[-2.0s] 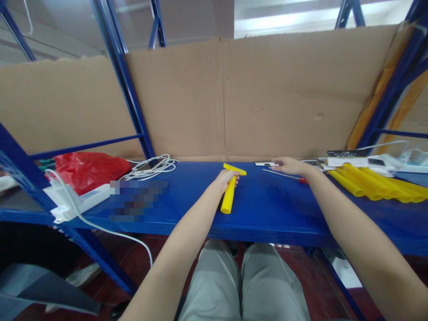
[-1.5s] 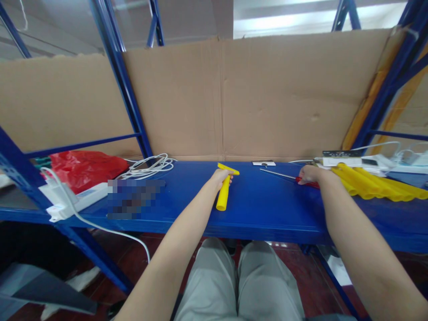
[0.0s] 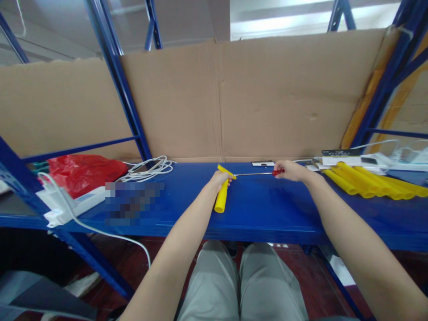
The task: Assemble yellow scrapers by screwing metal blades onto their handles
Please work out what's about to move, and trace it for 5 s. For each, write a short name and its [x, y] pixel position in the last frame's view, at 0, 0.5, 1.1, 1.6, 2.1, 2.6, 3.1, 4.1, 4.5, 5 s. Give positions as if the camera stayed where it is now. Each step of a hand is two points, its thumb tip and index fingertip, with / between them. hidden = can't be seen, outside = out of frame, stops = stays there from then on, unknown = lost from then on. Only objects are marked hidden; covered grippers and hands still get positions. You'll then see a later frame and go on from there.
red-handled screwdriver: [267, 174] [265, 170] [262, 174] [261, 176] [259, 176] stops
left hand: [231, 178]/[234, 176] [231, 178]/[234, 177] [228, 179]/[230, 178] [225, 180]/[226, 181] [222, 180]/[223, 181] [221, 179]/[221, 179] [221, 178]/[222, 180] [223, 183]/[223, 182] stops
right hand: [276, 176]/[276, 173] [278, 168]/[273, 168] [269, 175]/[270, 177] [274, 178]/[275, 176] [267, 181]/[269, 177] [265, 176]/[268, 177] [264, 179]/[267, 180] [267, 175]/[267, 175] [265, 180]/[266, 180] [264, 181]/[266, 182]

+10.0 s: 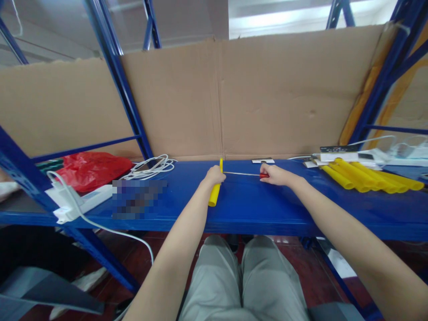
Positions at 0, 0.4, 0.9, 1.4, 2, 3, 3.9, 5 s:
red-handled screwdriver: [254, 175] [254, 174] [255, 173] [255, 173] [271, 170] stops
right hand: [262, 179]/[261, 176] [261, 177]/[262, 178] [261, 176]/[261, 177] [262, 175]/[262, 177] [277, 172]/[278, 172] [272, 171]/[271, 168] [270, 160]/[267, 162] [269, 166]/[265, 168]

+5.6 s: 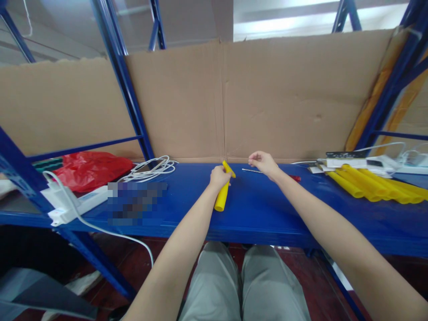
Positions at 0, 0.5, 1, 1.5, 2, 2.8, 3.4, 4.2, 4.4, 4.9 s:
yellow plastic scraper handle: [223, 190] [229, 190] [229, 191] [229, 191] [229, 191] [231, 191] [232, 189] [225, 188] stops
red-handled screwdriver: [261, 172] [261, 172] [261, 172] [261, 172] [261, 172] [261, 172] [261, 172] [272, 175] stops
left hand: [230, 175]/[230, 174] [239, 175]/[241, 173] [242, 176]/[246, 174] [242, 176]/[245, 175] [242, 180]/[246, 174] [245, 179]/[244, 173] [247, 183]/[246, 168] [234, 178]/[231, 166] stops
right hand: [248, 161]/[250, 159] [238, 167]/[238, 166] [236, 169]/[236, 168] [237, 170]/[237, 168] [237, 171]/[237, 166] [239, 173]/[239, 172] [247, 168]/[245, 163] [279, 174]/[282, 175] [278, 175]/[280, 177] [279, 175]/[278, 177]

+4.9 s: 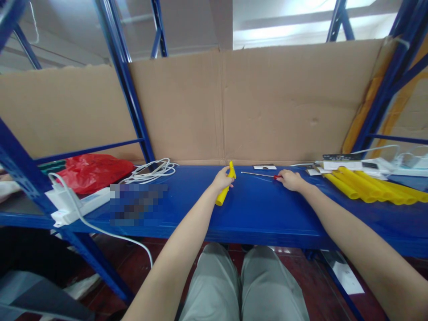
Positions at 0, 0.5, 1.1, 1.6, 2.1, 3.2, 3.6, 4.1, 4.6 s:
red-handled screwdriver: [270, 176] [267, 171] [267, 171] [267, 172] [268, 170] [266, 167] [264, 171] stops
right hand: [278, 177]/[276, 179] [277, 174]/[273, 174] [276, 174]/[272, 174] [277, 174]/[274, 174] [278, 173]/[275, 172] [276, 169]/[273, 167] [273, 174]/[274, 170] [269, 176]/[270, 174] [269, 174]/[270, 177]

